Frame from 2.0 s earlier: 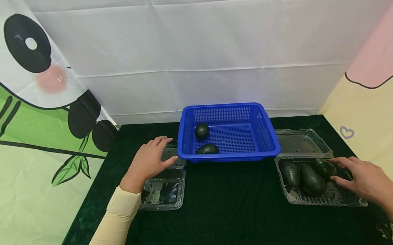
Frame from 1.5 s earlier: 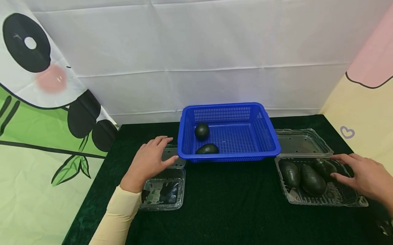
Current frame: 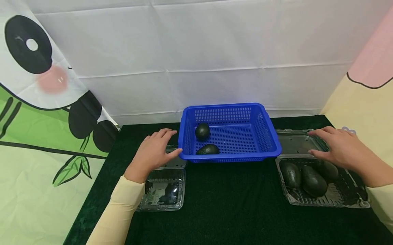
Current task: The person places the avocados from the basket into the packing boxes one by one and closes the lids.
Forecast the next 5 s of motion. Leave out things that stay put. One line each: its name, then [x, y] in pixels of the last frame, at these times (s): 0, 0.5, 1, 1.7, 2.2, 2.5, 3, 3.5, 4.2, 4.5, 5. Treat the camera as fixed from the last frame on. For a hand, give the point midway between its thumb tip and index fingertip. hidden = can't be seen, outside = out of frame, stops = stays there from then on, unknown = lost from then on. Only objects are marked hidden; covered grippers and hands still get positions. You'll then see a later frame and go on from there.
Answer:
left hand: [173, 141] [174, 137] [181, 136] [196, 135] [204, 136] [207, 137] [209, 139] [210, 143] [211, 146] stops
right hand: [302, 143] [291, 140] [289, 141] [290, 143] [291, 145] [292, 145] [292, 146] [288, 150] [285, 152] stops

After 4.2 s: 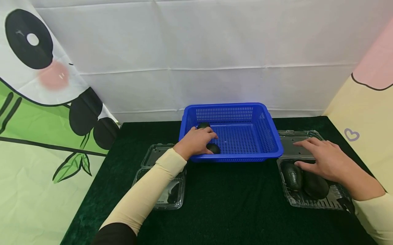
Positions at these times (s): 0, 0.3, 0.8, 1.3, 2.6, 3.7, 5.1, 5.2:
dark green pear-shaped avocado: [211, 148] [211, 148] [211, 147] [211, 147] [208, 134] [185, 133] [153, 149] [151, 152]
left hand: [211, 146] [211, 145] [210, 146] [211, 146] [208, 134] [183, 133] [150, 149] [149, 151]

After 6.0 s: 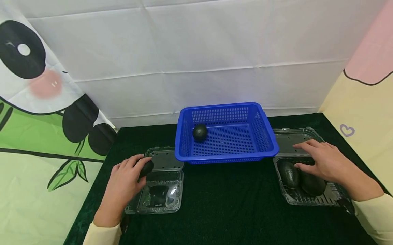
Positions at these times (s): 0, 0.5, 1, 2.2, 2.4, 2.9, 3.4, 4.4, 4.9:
dark green pear-shaped avocado: [144, 168] [144, 172] [148, 175] [153, 182] [153, 182] [154, 184] [154, 186] [156, 196] [156, 196]
left hand: [144, 168] [144, 171] [147, 174] [154, 181] [154, 182] [154, 183] [155, 183] [157, 175] [166, 166]

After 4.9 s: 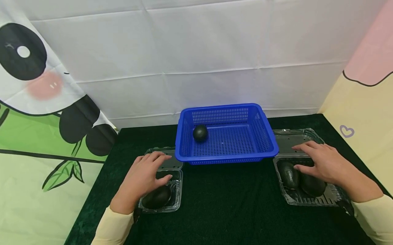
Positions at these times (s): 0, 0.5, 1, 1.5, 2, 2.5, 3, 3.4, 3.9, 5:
left hand: [167, 166] [172, 158] [179, 146] [188, 136] [194, 131] [200, 128] [200, 130] [201, 134] [201, 135] [198, 142]

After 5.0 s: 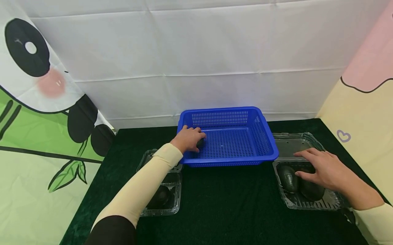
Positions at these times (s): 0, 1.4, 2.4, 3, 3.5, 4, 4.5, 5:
dark green avocado: [198, 142] [197, 143] [193, 134] [187, 132] [177, 135] [167, 138] [158, 145] [149, 154]
left hand: [198, 144] [197, 144] [194, 136] [189, 136] [180, 138] [170, 142] [161, 149] [152, 157]

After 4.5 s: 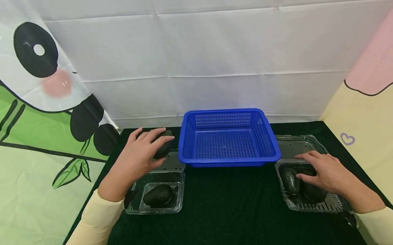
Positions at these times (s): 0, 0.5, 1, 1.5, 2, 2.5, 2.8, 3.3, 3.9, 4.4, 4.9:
dark green avocado: [161, 145] [153, 154] [150, 165] [148, 171] [147, 178] [147, 181] [147, 183] [147, 186] [147, 188] [149, 188] [149, 190]
left hand: [165, 149] [155, 157] [153, 166] [150, 173] [151, 178] [151, 180] [150, 182] [150, 185] [150, 186] [150, 186] [149, 178]

